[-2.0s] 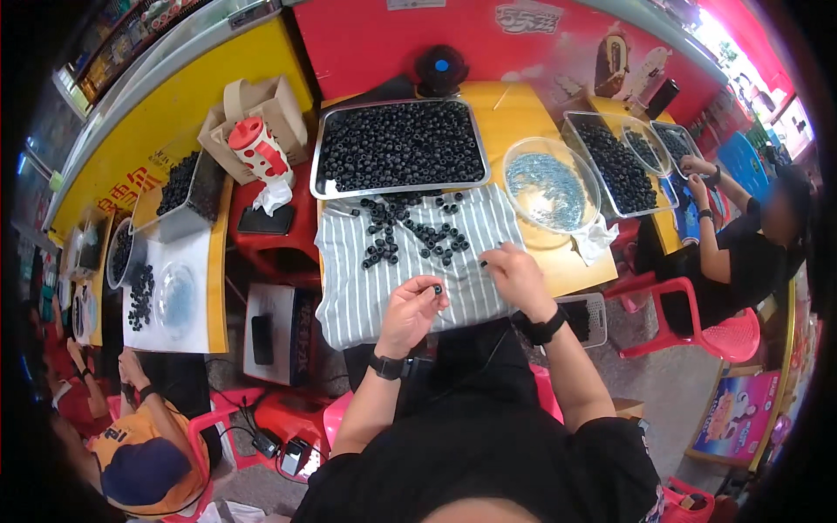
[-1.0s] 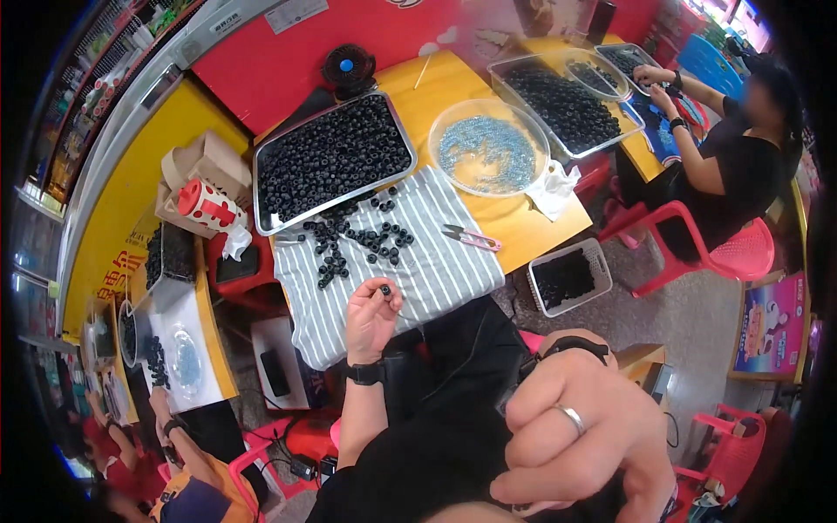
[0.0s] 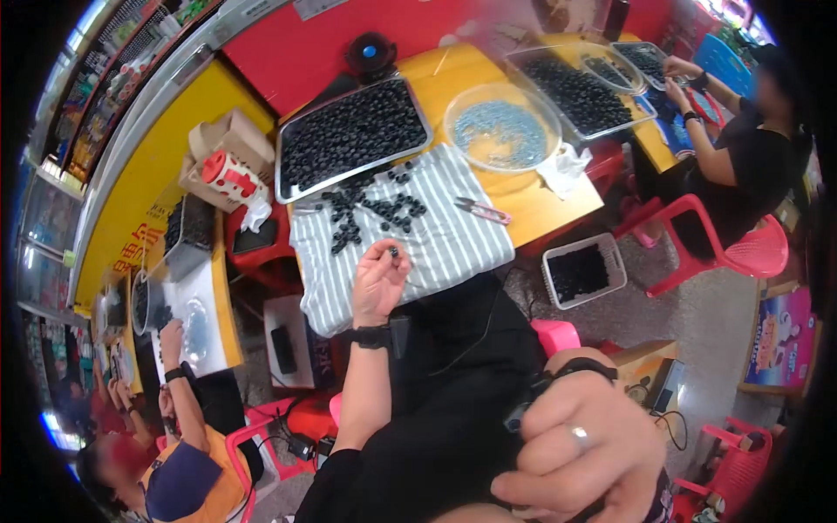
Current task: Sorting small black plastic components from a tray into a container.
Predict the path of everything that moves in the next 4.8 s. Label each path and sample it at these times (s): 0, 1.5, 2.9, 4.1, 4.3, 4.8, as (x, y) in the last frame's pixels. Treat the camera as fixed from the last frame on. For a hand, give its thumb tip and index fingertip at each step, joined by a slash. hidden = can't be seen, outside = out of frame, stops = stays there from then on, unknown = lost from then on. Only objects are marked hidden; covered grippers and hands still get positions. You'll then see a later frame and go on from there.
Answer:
small black plastic cap: hidden hidden hidden (428, 213) (423, 243) (411, 262)
left hand: (384, 256)/(389, 245) (395, 262)/(400, 251) (404, 275)/(409, 250) (403, 263)/(414, 250) (402, 259)/(414, 246) (403, 265)/(409, 252)
right hand: (526, 516)/outside (421, 265)/(419, 257) (409, 282)/(403, 270) (432, 218)/(435, 211) (427, 249)/(425, 239) (435, 236)/(430, 231)

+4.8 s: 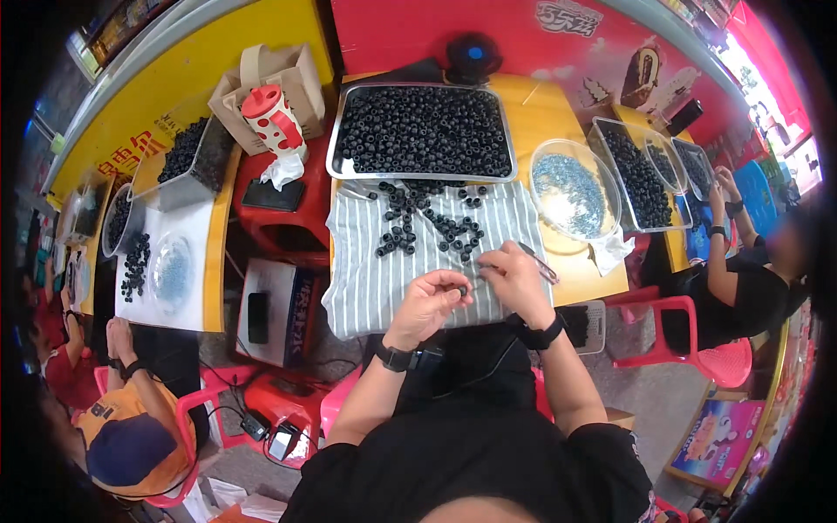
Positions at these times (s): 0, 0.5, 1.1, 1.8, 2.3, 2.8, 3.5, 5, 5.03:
right hand: (488, 270)/(485, 263) (489, 281)/(490, 277) (471, 294)/(473, 289) (465, 296)/(472, 295) (537, 257)/(537, 255) (560, 213)/(557, 208) (472, 233)/(471, 234) (458, 220)/(459, 217) (463, 221)/(465, 218)

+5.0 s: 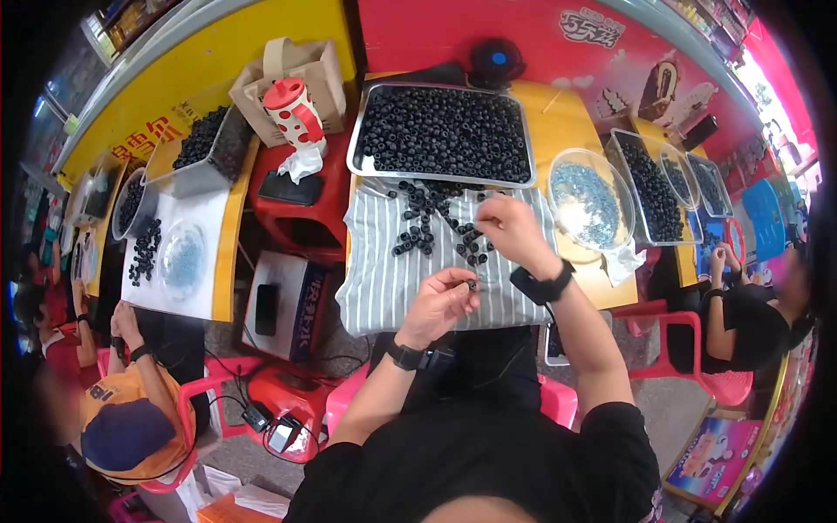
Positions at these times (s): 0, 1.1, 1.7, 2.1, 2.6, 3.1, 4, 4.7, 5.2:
small black plastic cap: (472, 285) (478, 294) (478, 302) hidden hidden hidden hidden hidden hidden
small black plastic cap: hidden hidden hidden hidden hidden (489, 247) (470, 286) (465, 294) (468, 293)
left hand: (462, 286)/(472, 276) (469, 295)/(476, 284) (474, 301)/(480, 272) (462, 302)/(474, 278) (465, 294)/(480, 279) (464, 288)/(475, 287) (459, 286)/(470, 275) (459, 297)/(463, 286) (461, 294)/(466, 286)
right hand: (482, 224)/(484, 221) (485, 302)/(487, 298) (479, 312)/(476, 294) (472, 312)/(468, 299) (665, 221)/(676, 208) (499, 256)/(496, 250) (480, 294)/(477, 277) (573, 203)/(568, 197) (577, 231)/(579, 229)

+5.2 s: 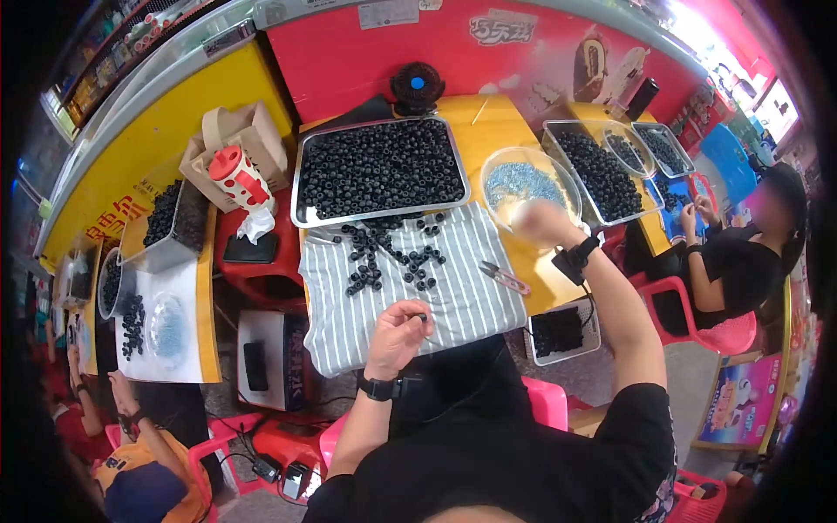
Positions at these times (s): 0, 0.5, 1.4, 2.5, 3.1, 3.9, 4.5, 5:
small black plastic cap: (422, 318) (422, 315) (429, 323) (418, 312) (420, 311) (417, 313) (448, 311) (441, 309)
left hand: (416, 320)/(420, 311) (415, 317)/(422, 307) (422, 325)/(424, 316) (409, 313)/(417, 304) (413, 313)/(419, 305) (407, 314)/(415, 305) (440, 313)/(449, 303) (436, 311)/(443, 303)
right hand: (527, 232)/(529, 229) (517, 201)/(514, 201) (433, 330)/(436, 327) (435, 279)/(436, 272) (429, 255)/(431, 253) (483, 296)/(483, 296) (482, 293)/(479, 287) (468, 298)/(473, 296)

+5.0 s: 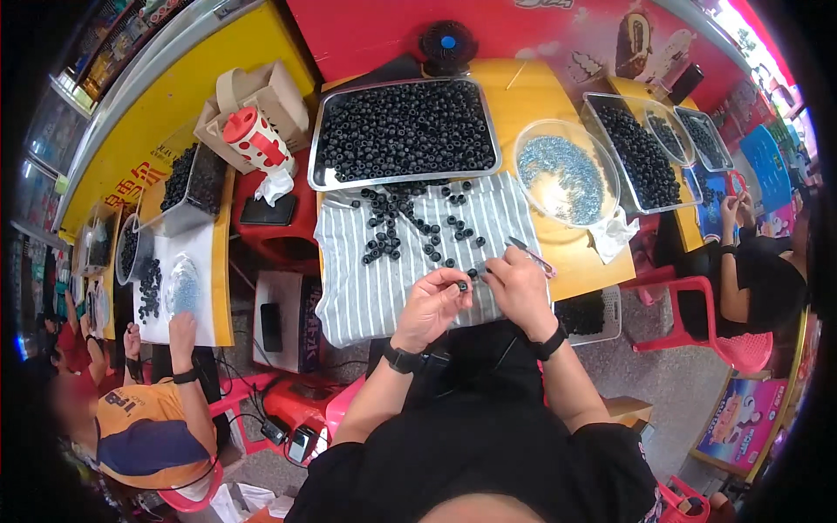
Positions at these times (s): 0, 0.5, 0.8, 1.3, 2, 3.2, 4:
small black plastic cap: (462, 285) (463, 286) (465, 288) (467, 290) (470, 294) (463, 305) hidden
right hand: (492, 275)/(497, 273) (498, 289)/(496, 281) (513, 279)/(511, 276) (522, 278)/(519, 272) (479, 300)/(480, 295) (463, 314)/(460, 302) (643, 178)/(653, 165)

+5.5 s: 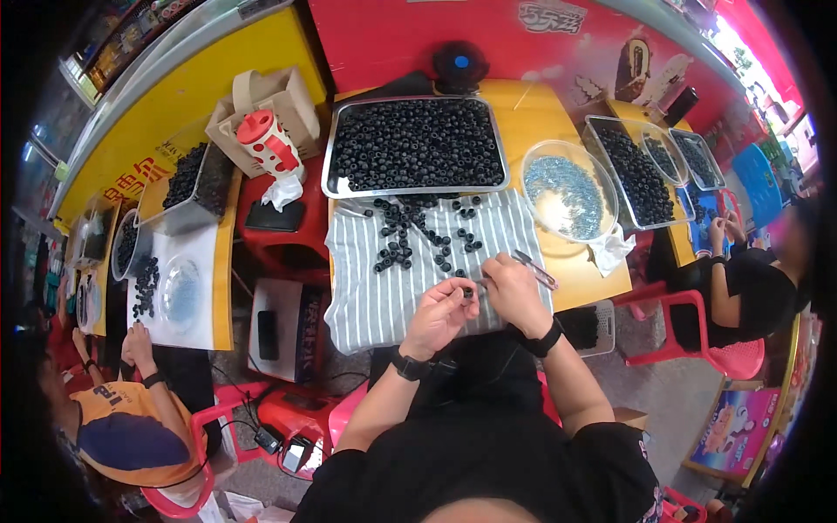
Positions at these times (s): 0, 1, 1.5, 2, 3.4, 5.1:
small black plastic cap: (467, 293) (439, 289) (424, 287) (457, 297) (461, 329) (447, 305)
left hand: (457, 290)/(472, 285) (458, 291)/(468, 290) (413, 283)/(425, 279) (450, 301)/(458, 290) (455, 331)/(463, 325) (443, 310)/(448, 299)
right hand: (488, 280)/(492, 276) (471, 313)/(477, 311) (482, 295)/(483, 287) (489, 277)/(491, 271) (466, 249)/(461, 247) (484, 272)/(488, 270)

